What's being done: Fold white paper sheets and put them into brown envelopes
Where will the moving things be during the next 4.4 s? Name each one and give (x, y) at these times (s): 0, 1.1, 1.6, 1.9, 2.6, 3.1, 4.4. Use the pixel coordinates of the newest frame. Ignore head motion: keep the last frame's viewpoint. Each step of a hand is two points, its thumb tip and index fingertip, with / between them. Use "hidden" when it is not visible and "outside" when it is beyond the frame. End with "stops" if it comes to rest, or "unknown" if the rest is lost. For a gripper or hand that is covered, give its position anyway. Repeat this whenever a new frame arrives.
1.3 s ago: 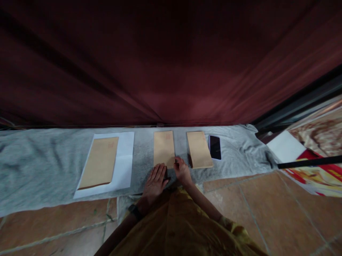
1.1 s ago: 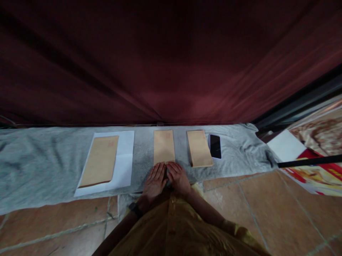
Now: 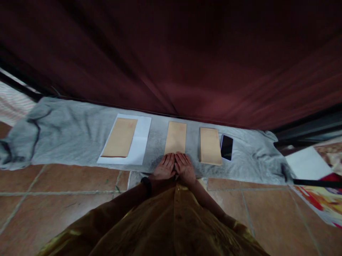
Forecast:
left hand: (175, 170)/(176, 158) (172, 170)/(170, 155) (167, 160)/(168, 153) (167, 156)/(167, 155) (167, 154)/(166, 156) (167, 154)/(166, 156) (172, 164)/(176, 157)
right hand: (177, 164)/(175, 155) (180, 167)/(180, 156) (181, 161)/(179, 153) (180, 158)/(179, 156) (181, 157)/(180, 154) (194, 170)/(188, 167) (175, 165)/(175, 155)

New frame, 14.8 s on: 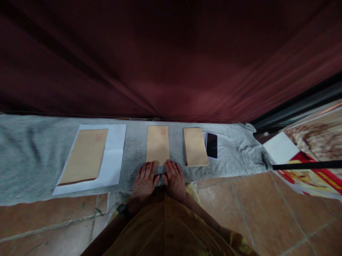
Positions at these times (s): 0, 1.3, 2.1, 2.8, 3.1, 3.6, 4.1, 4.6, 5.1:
left hand: (157, 175)/(155, 163) (157, 178)/(155, 164) (157, 177)/(157, 165) (157, 177)/(157, 164) (157, 176)/(158, 163) (156, 177)/(154, 165) (151, 172)/(149, 163) (150, 166)/(145, 156) (152, 164)/(150, 164)
right hand: (164, 176)/(164, 164) (163, 177)/(163, 164) (165, 177)/(164, 165) (161, 177)/(160, 164) (162, 176)/(161, 164) (162, 177)/(165, 163) (168, 170)/(168, 160) (165, 164)/(167, 159) (166, 166)/(167, 159)

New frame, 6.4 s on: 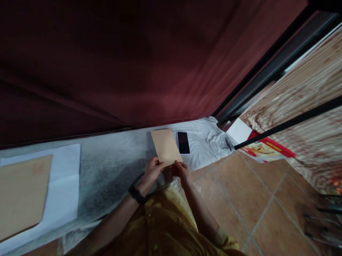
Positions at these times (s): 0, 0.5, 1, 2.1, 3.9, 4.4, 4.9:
brown envelope: (20, 197) (20, 197) (20, 197) (19, 197) hidden outside outside
white paper sheet: (47, 195) (47, 195) (47, 195) (47, 195) (47, 195) (41, 197) (112, 172)
left hand: (167, 162)/(164, 163) (166, 164)/(162, 163) (164, 164)/(161, 163) (19, 220)/outside unknown

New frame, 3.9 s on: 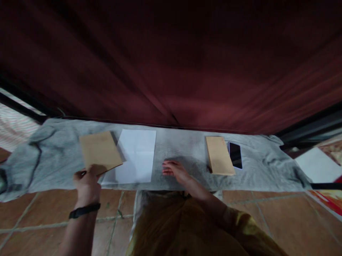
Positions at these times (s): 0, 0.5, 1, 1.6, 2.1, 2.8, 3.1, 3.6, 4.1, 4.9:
brown envelope: hidden (99, 157) (116, 154) stops
white paper sheet: (133, 156) (135, 157) (171, 157) (173, 157) (173, 160) (173, 159) (173, 159) (176, 168) (175, 170) (175, 160)
right hand: (164, 164)/(165, 164) (150, 163)/(154, 164) (190, 167)/(190, 170) (182, 164)/(180, 156) (186, 167)/(187, 157) (187, 191)/(185, 174) (190, 184)/(184, 176) (199, 187)/(193, 184) (194, 186)/(190, 178) (193, 167)/(192, 165)

